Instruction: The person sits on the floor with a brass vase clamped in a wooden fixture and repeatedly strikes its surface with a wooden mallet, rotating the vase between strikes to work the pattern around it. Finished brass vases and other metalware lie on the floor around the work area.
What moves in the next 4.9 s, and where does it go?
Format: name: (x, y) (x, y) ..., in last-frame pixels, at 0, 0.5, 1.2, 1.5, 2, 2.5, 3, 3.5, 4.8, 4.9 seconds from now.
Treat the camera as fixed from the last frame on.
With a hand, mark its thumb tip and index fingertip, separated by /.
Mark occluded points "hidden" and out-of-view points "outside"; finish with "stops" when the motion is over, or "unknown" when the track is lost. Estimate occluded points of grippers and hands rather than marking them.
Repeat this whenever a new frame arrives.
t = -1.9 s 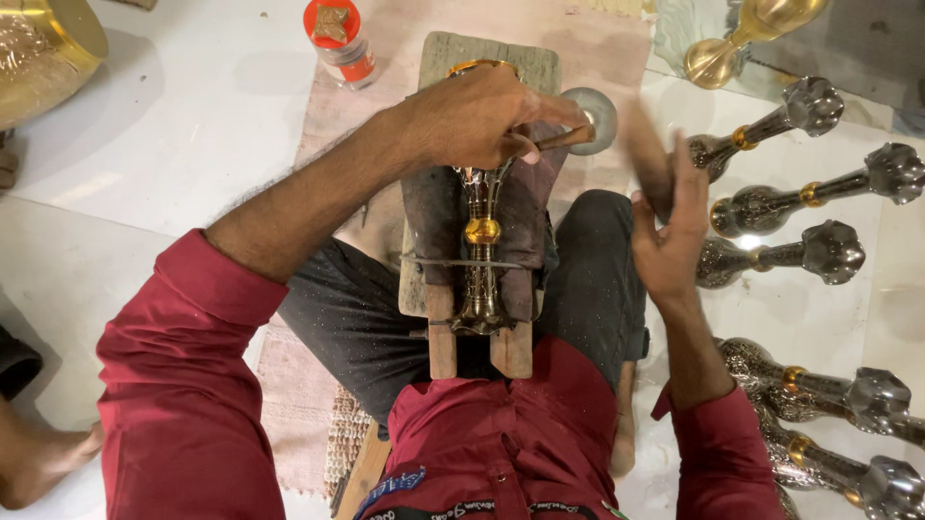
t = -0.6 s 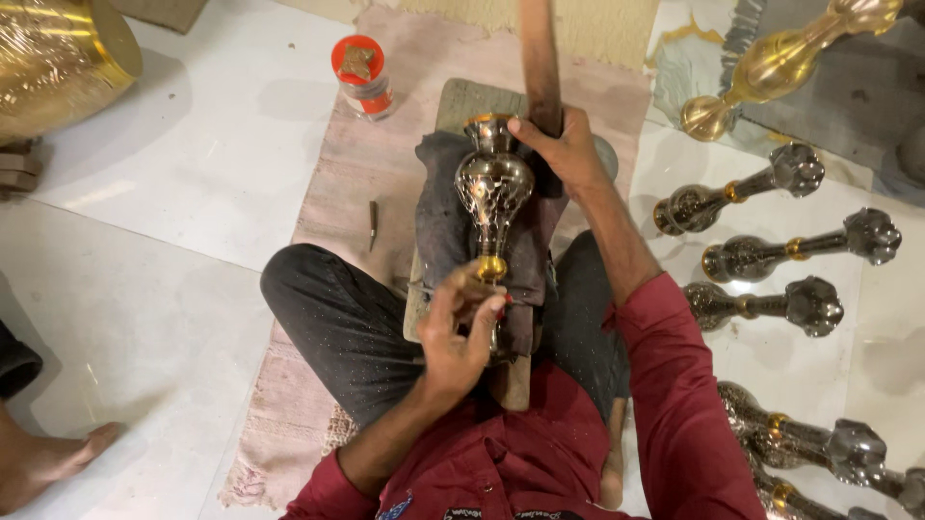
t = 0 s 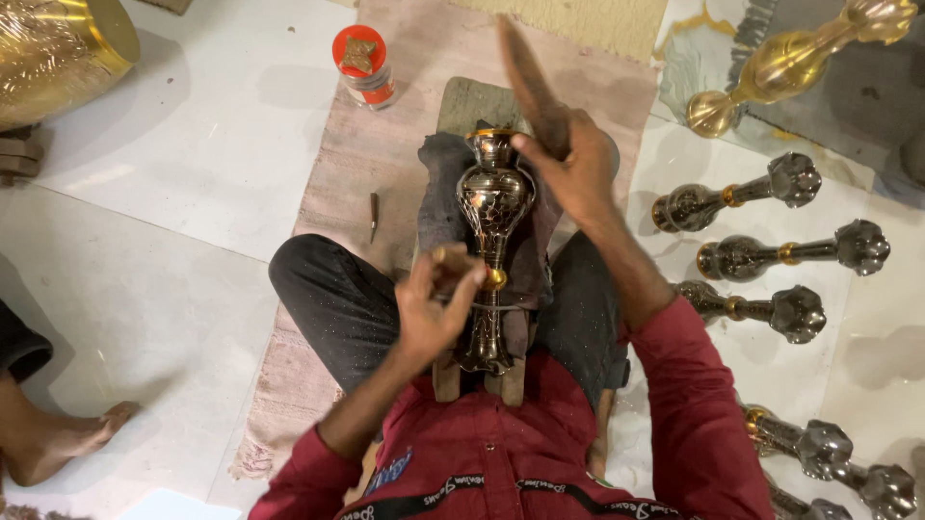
wooden mallet stick: (538, 98) (554, 175) (512, 184) (509, 179) (519, 165) (521, 168) (518, 176) (533, 168) (513, 171) (507, 176)
small engraving chisel: (457, 266) (513, 210) hidden hidden hidden hidden hidden (492, 195) hidden hidden
left hand: (476, 269)/(465, 249) (502, 222)/(524, 189) (492, 214)/(503, 198) (489, 215)/(503, 192) (492, 214)/(509, 186) (495, 214)/(511, 190) (500, 216)/(523, 182) (492, 210)/(500, 175) (496, 216)/(508, 187) (499, 216)/(509, 191)
right hand: (514, 143)/(537, 119) (596, 227)/(604, 164) (591, 189)/(588, 169) (583, 185)/(580, 162) (581, 183)/(588, 168) (596, 193)/(592, 170) (587, 190)/(587, 171) (602, 200)/(596, 170) (583, 174)/(576, 149) (584, 179)/(578, 157)

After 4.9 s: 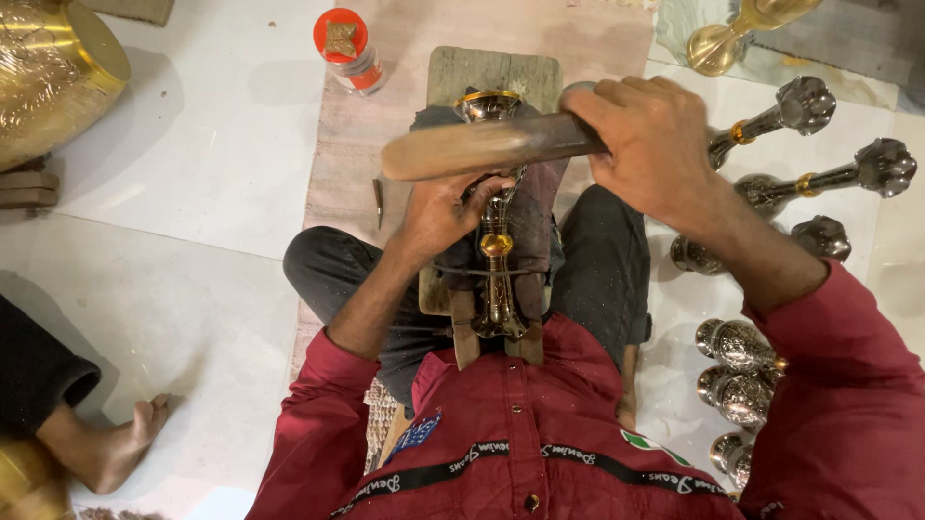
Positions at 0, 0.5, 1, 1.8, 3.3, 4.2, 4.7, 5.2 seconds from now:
wooden mallet stick: (506, 144) (521, 133) (588, 100) (602, 111) (637, 158) (673, 174) (611, 141) (563, 144)
small engraving chisel: hidden hidden (520, 158) (525, 160) (539, 170) (543, 172) (533, 152) (472, 143)
left hand: (502, 187)/(510, 159) (506, 185)/(512, 160) (506, 186)/(517, 146) (509, 183)/(526, 152) (527, 194)/(558, 155) (524, 188)/(565, 164) (528, 172)/(557, 141) (493, 163)/(482, 125)
right hand: (585, 136)/(577, 114) (583, 142)/(573, 115) (583, 151)/(575, 115) (589, 151)/(589, 124) (617, 168)/(628, 147) (625, 175)/(639, 168) (616, 191)/(637, 168) (583, 193)/(605, 171)

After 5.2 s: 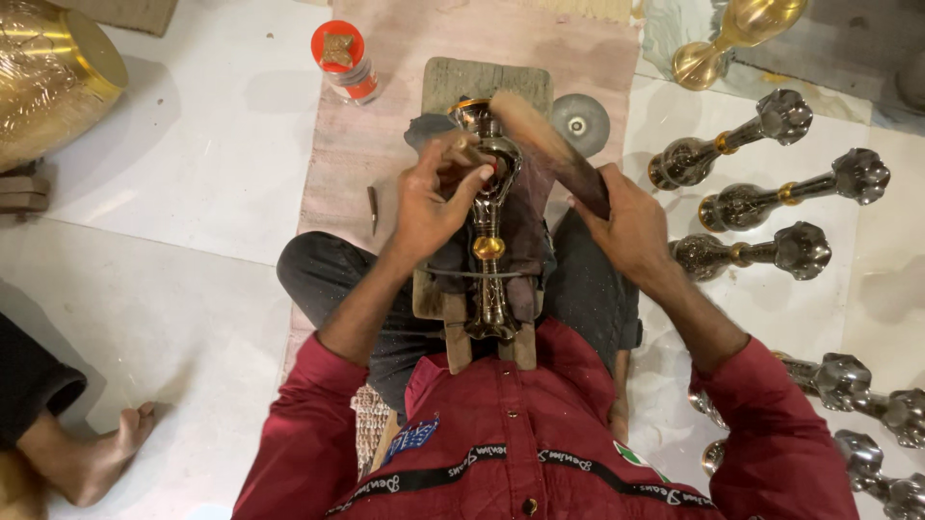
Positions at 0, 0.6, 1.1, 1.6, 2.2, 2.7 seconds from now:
wooden mallet stick: (554, 155) (538, 164) (559, 182) (710, 133) (598, 166) (622, 198)
small engraving chisel: (465, 152) (465, 147) (534, 164) (538, 160) (543, 166) (551, 168)
left hand: (486, 172)/(474, 134) (495, 171)/(494, 136) (519, 184)/(549, 150) (523, 179)/(560, 139) (522, 178)/(569, 145) (523, 186)/(569, 151)
right hand: (574, 202)/(595, 181) (558, 217)/(584, 198) (572, 223)/(590, 199) (611, 190)/(623, 186) (601, 201)/(613, 196) (601, 205)/(612, 202)

